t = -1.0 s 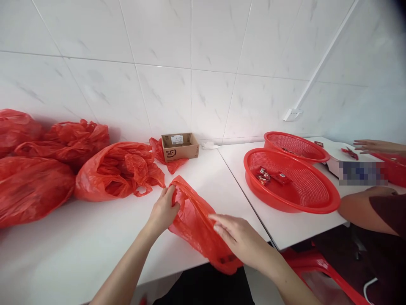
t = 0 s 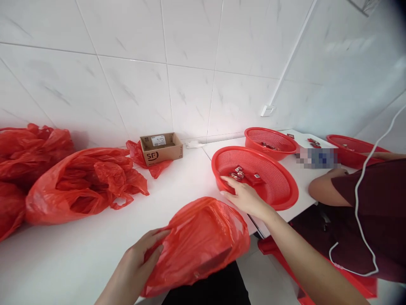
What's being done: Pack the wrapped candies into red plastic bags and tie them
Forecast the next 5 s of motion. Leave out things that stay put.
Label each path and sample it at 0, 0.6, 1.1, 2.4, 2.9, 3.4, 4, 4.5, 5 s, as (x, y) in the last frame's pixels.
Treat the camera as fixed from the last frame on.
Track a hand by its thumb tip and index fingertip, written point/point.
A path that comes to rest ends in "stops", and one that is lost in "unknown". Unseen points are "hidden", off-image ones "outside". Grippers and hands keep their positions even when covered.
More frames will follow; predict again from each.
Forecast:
red plastic bag: (198, 244) (200, 265) (191, 255) (186, 249) (180, 252) (182, 254) (180, 249) (181, 247) (182, 245)
red plastic colander basket: (254, 177) (242, 182) stops
red packet with yellow characters: (254, 179) (254, 179) (254, 179) (254, 179) (245, 186) (205, 212) (196, 233) stops
dark red candy packet with white label: hidden hidden hidden (230, 178) (230, 178) (230, 178) (228, 176) (223, 180) (215, 185)
left hand: (164, 243)/(171, 231) (159, 242)/(167, 231) (151, 240)/(156, 227) (152, 244)/(150, 218) (137, 284)/(126, 248) (147, 270)/(137, 241) (147, 261)/(133, 232) unknown
right hand: (225, 190)/(223, 177) (227, 189)/(218, 181) (238, 187)/(229, 170) (205, 217)/(193, 207) (247, 196)/(240, 185) (209, 206)/(201, 209) (226, 172)/(222, 167) unknown

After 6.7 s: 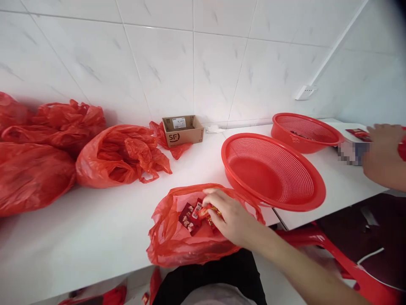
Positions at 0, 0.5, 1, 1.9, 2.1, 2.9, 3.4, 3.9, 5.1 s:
red plastic bag: (197, 229) (197, 229) (203, 228) (194, 219) (204, 214) (209, 246) (194, 227) (198, 229) (188, 217)
small orange-red candy: (205, 212) (205, 225) (205, 225) hidden hidden hidden hidden hidden hidden
right hand: (213, 209)/(205, 212) (268, 236)/(266, 230) (252, 210)/(250, 196) (292, 146)/(291, 123) (274, 124)/(264, 113) (254, 130)/(247, 125) (259, 133)/(254, 128) (192, 159)/(178, 157) (203, 178)/(202, 190)

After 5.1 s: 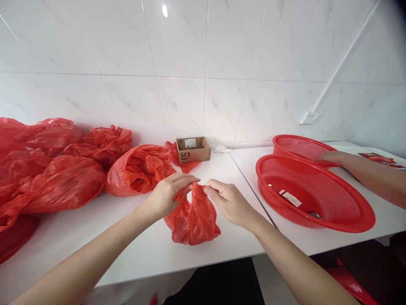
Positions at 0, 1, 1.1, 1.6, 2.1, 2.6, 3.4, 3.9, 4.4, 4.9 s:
red plastic bag: (193, 220) (204, 213) (206, 209) (204, 208) (206, 207) (205, 208) (200, 214) (205, 211) (116, 304) hidden
left hand: (188, 186)/(197, 184) (187, 195)/(192, 196) (188, 192)/(191, 195) (200, 190)/(200, 189) (198, 192)/(193, 190) (193, 192)/(193, 187) (173, 209)/(175, 203) (198, 206)/(196, 199) unknown
right hand: (207, 190)/(206, 200) (223, 201)/(223, 198) (228, 199)/(226, 194) (206, 189)/(208, 188) (217, 188)/(216, 183) (217, 191)/(214, 186) (221, 184)/(228, 194) (227, 182)/(228, 183) (221, 188)/(222, 186) (219, 188)/(221, 186)

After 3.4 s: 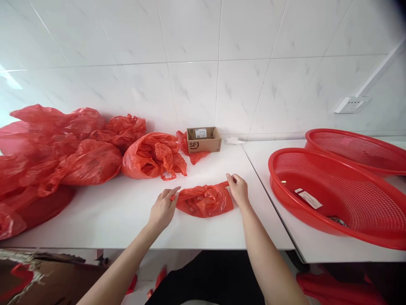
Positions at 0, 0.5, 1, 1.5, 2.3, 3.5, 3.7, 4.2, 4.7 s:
red plastic bag: (204, 201) (209, 199) (125, 262) outside hidden hidden hidden hidden hidden
red plastic bag: hidden hidden hidden hidden (144, 142) (208, 197) (208, 194) (202, 200) (216, 211)
left hand: (177, 192)/(180, 188) (201, 193)/(200, 186) unknown
right hand: (227, 174)/(234, 185) (234, 173)/(236, 174) (228, 178)/(230, 177) (226, 179)/(228, 177) (225, 175)/(225, 176) (238, 169)/(235, 170) (204, 197)/(200, 199) (227, 212)/(224, 216) (241, 230)/(232, 204)

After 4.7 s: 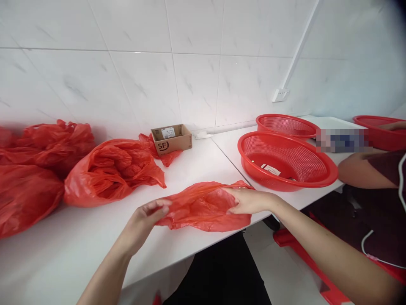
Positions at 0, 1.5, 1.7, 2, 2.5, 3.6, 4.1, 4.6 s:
red plastic bag: (203, 208) hidden (217, 229) (222, 225) (214, 221) hidden hidden (213, 219)
red plastic colander basket: (287, 161) (283, 170) stops
dark red packet with white heart design: hidden (251, 163) (254, 155) (226, 212) (207, 214) stops
red and gold candy packet: hidden hidden hidden hidden (226, 203) (217, 211) stops
red candy packet with striped edge: hidden hidden hidden hidden hidden (251, 180) (248, 180) (253, 169)
right hand: (230, 217)/(216, 196) (248, 156)/(250, 154) (254, 156)/(252, 149) (229, 205)/(225, 195) (225, 194)/(221, 194) (251, 169)/(245, 163) (253, 183)/(246, 175) (247, 168)/(244, 162)

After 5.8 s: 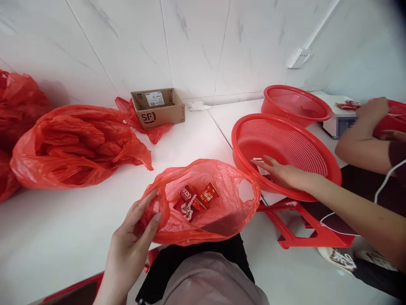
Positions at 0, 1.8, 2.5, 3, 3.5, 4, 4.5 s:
red plastic bag: (202, 202) (193, 206) (185, 210) (159, 207) (156, 204) (146, 178) (153, 217)
white and red candy packet: (261, 166) (189, 211) (182, 222) hidden hidden hidden hidden
small dark wrapped candy: hidden (201, 186) (157, 204) hidden hidden hidden hidden
left hand: (162, 210)/(157, 191) (158, 214)/(145, 188) (135, 232)/(109, 201) unknown
right hand: (272, 182)/(253, 162) (189, 204)/(182, 180) (236, 198)/(228, 175) (261, 153)/(258, 134) (249, 86)/(241, 70) (218, 64)/(219, 50) (127, 136)/(122, 113)

